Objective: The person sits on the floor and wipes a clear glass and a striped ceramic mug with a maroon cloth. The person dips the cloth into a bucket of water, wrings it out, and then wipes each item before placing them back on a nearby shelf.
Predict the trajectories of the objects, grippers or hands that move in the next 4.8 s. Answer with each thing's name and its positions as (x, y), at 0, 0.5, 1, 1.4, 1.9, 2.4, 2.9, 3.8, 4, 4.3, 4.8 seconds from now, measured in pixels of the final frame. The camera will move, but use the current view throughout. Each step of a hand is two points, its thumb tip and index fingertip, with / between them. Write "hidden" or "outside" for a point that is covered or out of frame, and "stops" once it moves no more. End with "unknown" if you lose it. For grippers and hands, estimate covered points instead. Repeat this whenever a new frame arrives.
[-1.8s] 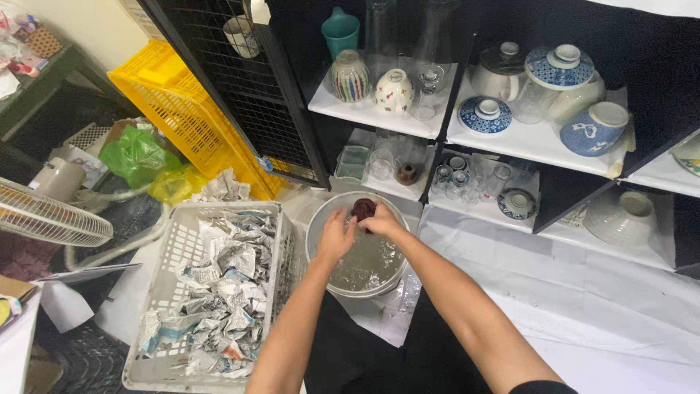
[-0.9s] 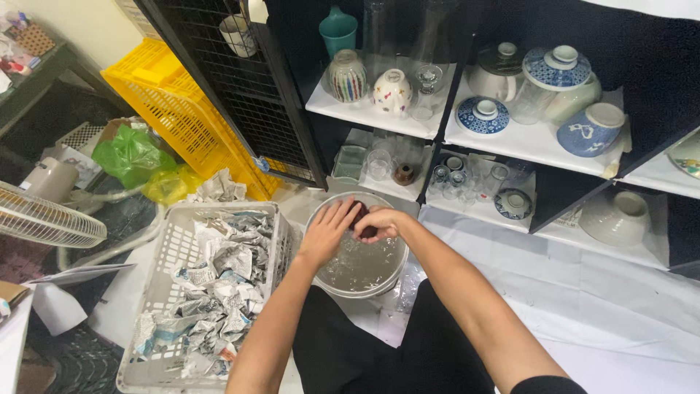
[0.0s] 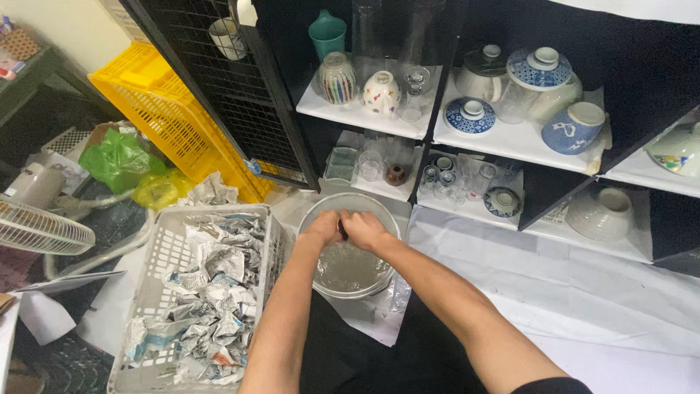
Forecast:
maroon cloth: (342, 229) (350, 214) (353, 220) (343, 213) (344, 221) hidden hidden (344, 223) (346, 221) (351, 218) (370, 230)
left hand: (342, 235)/(340, 225) (339, 231)/(337, 199) (345, 221)/(348, 206) (341, 223)/(337, 214) (340, 232)/(337, 230) (351, 233)/(349, 224) (350, 234)/(348, 224) (334, 227)/(338, 210) (343, 217)/(344, 207) (348, 211)/(345, 209) (343, 220)/(338, 217)
right hand: (351, 233)/(347, 216) (353, 233)/(356, 230) (345, 239)/(354, 229) (347, 223)/(343, 211) (350, 222)/(341, 202) (348, 225)/(333, 205) (344, 223)/(333, 206) (355, 233)/(355, 224) (353, 232)/(353, 225) (362, 227)/(363, 214) (365, 238)/(369, 230)

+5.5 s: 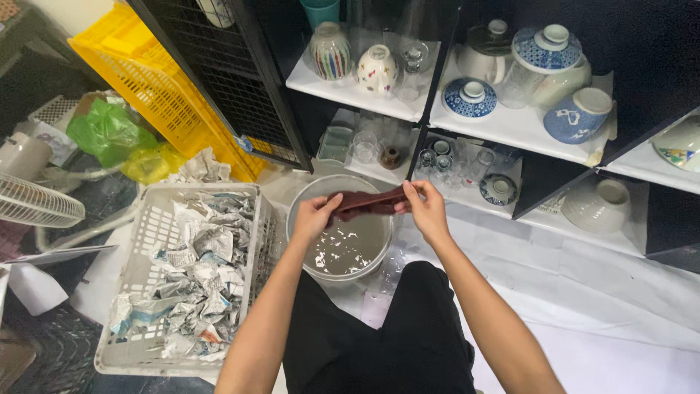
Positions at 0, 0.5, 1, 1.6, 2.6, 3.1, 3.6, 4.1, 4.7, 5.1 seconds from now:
maroon cloth: (366, 202) (385, 212) (482, 217) (425, 254) (414, 238) (386, 239) (389, 255) (393, 261) (385, 259) (374, 256)
striped ceramic mug: (329, 51) (329, 51) (329, 51) (339, 55) (354, 227) (357, 243) (391, 230) (381, 245) (369, 264) (363, 264)
left hand: (339, 197)/(341, 203) (354, 193)/(350, 206) (331, 76)/(298, 49) (357, 71)/(318, 44) (321, 203)/(369, 204) (347, 226)/(360, 212) (345, 237)/(375, 236) (346, 255)/(375, 237) (360, 266)/(354, 236) (335, 261)/(337, 232)
right hand: (408, 186)/(406, 189) (403, 214)/(417, 202) (511, 200)/(501, 196) (471, 245)/(449, 228) (426, 254)/(394, 212) (363, 278)/(360, 254) (413, 227)/(406, 232) (406, 251)/(396, 245) (363, 293)/(397, 248) (388, 279)/(382, 255)

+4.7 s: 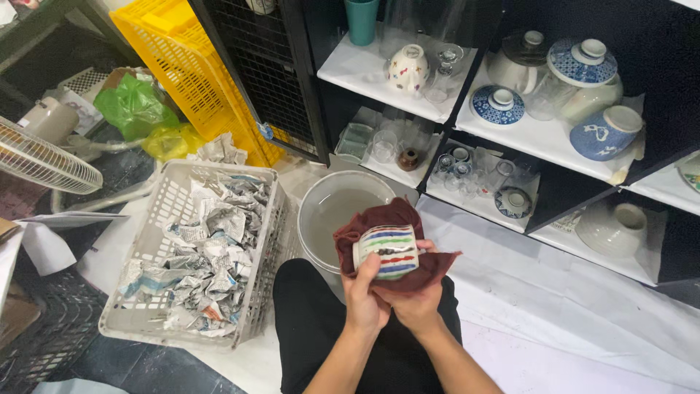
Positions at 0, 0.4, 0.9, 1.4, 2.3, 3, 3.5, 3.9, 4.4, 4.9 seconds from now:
maroon cloth: (399, 254) (387, 250) (392, 260) (404, 261) (385, 257) (382, 260) (367, 249) (381, 247) (374, 249) (399, 263)
striped ceramic mug: (387, 252) (381, 252) (398, 264) (407, 263) (400, 246) (385, 255) (371, 259) (384, 259) (380, 261) (385, 254)
left hand: (375, 256)/(370, 227) (350, 249)/(353, 223) (346, 287)/(369, 243) (379, 299)/(380, 238) (397, 267)/(377, 237) (373, 261)/(366, 234) (339, 256)/(342, 235) (366, 271)/(359, 258) (354, 280)/(347, 231) (364, 257)/(370, 233)
right hand: (373, 285)/(412, 244) (399, 275)/(395, 251) (422, 267)/(417, 255) (429, 277)/(415, 257) (413, 252)/(401, 254) (379, 278)/(377, 261) (385, 278)/(381, 257) (378, 282)/(385, 263) (405, 271)/(389, 262) (387, 297)/(387, 262)

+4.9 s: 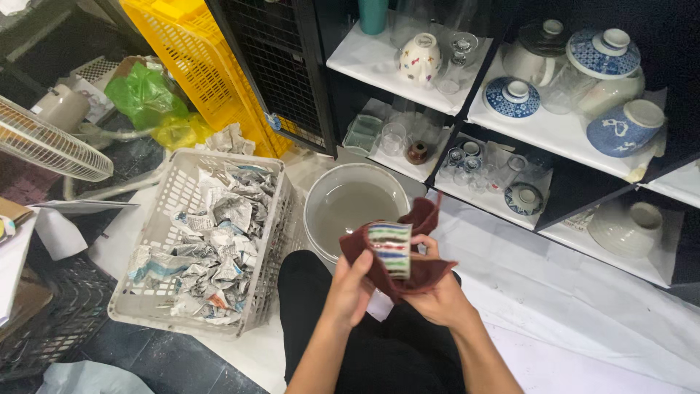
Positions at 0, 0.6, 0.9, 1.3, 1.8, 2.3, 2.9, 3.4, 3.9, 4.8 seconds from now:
maroon cloth: (402, 257) (386, 245) (429, 262) (422, 252) (418, 234) (426, 247) (425, 236) (427, 234) (430, 264) (451, 281)
striped ceramic mug: (389, 248) (388, 253) (397, 262) (404, 268) (390, 255) (391, 262) (387, 253) (390, 250) (384, 256) (380, 250)
left hand: (368, 251)/(375, 227) (381, 273)/(365, 231) (375, 248)/(398, 243) (415, 287)/(410, 240) (403, 261)/(395, 222) (389, 255)/(392, 226) (415, 264)/(402, 222) (394, 263)/(391, 221) (394, 284)/(399, 226) (393, 288)/(383, 216)
right hand: (390, 291)/(391, 256) (388, 279)/(406, 241) (405, 275)/(414, 265) (428, 261)/(423, 250) (427, 231)/(414, 213) (421, 246)/(416, 234) (419, 232)/(416, 220) (431, 263)/(419, 234) (417, 331)/(420, 235) (418, 296)/(418, 262)

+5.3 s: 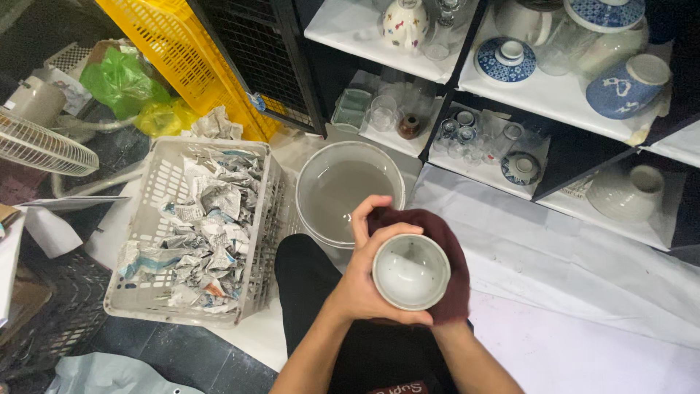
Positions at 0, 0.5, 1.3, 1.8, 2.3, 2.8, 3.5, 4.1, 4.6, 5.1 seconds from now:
maroon cloth: (446, 257) (437, 247) (420, 250) (424, 232) (432, 286) (443, 305) (474, 303) (439, 270) (423, 258) (423, 252)
striped ceramic mug: (410, 271) (418, 268) (395, 260) (379, 253) (379, 253) (387, 256) (365, 246) (393, 266) (375, 249) (368, 245)
left hand: (428, 324)/(413, 238) (431, 320)/(415, 236) (411, 282)/(406, 231) (380, 262)/(366, 216) (362, 246)/(372, 212) (360, 247)/(376, 213) (333, 237)/(354, 198) (382, 270)/(380, 223) (343, 227)/(372, 210) (340, 219)/(370, 212)
right hand: (411, 256)/(409, 219) (439, 233)/(410, 233) (425, 233)/(401, 228) (399, 265)/(415, 224) (379, 284)/(399, 211) (399, 329)/(402, 279) (403, 283)/(391, 258) (382, 292)/(392, 255) (373, 301)/(375, 244) (402, 273)/(387, 224)

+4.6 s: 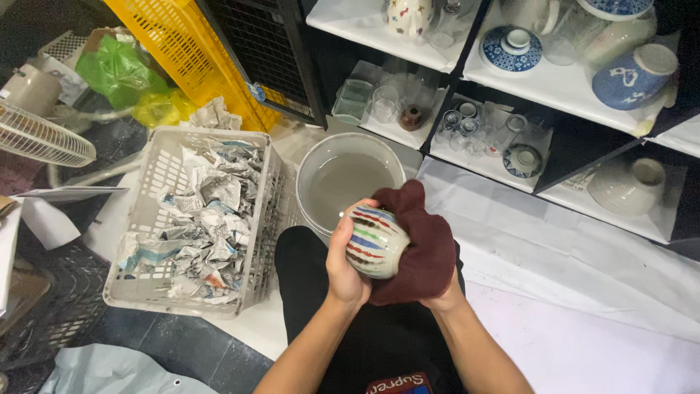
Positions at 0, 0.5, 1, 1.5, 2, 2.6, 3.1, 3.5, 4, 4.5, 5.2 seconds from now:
maroon cloth: (424, 250) (424, 244) (423, 241) (427, 245) (435, 245) (416, 253) (423, 255) (427, 247) (401, 258) (403, 248) (419, 249)
striped ceramic mug: (375, 241) (369, 238) (372, 242) (372, 238) (391, 241) (391, 230) (392, 244) (399, 244) (382, 239) (382, 232) (386, 250)
left hand: (344, 218)/(372, 202) (340, 211)/(371, 204) (352, 211)/(374, 215) (348, 210)/(371, 207) (381, 233)/(382, 211) (392, 231)/(379, 202) (388, 214)/(392, 213) (404, 253)/(391, 210) (390, 252)/(387, 209) (396, 223)/(380, 213) (416, 266)/(390, 223)
right hand: (374, 292)/(376, 235) (403, 264)/(388, 216) (408, 262)/(411, 220) (416, 264)/(405, 221) (406, 253)/(425, 219) (414, 236)/(412, 214) (374, 264)/(385, 221) (404, 257)/(409, 230) (395, 253)/(387, 220) (364, 290)/(396, 218) (371, 295)/(398, 252)

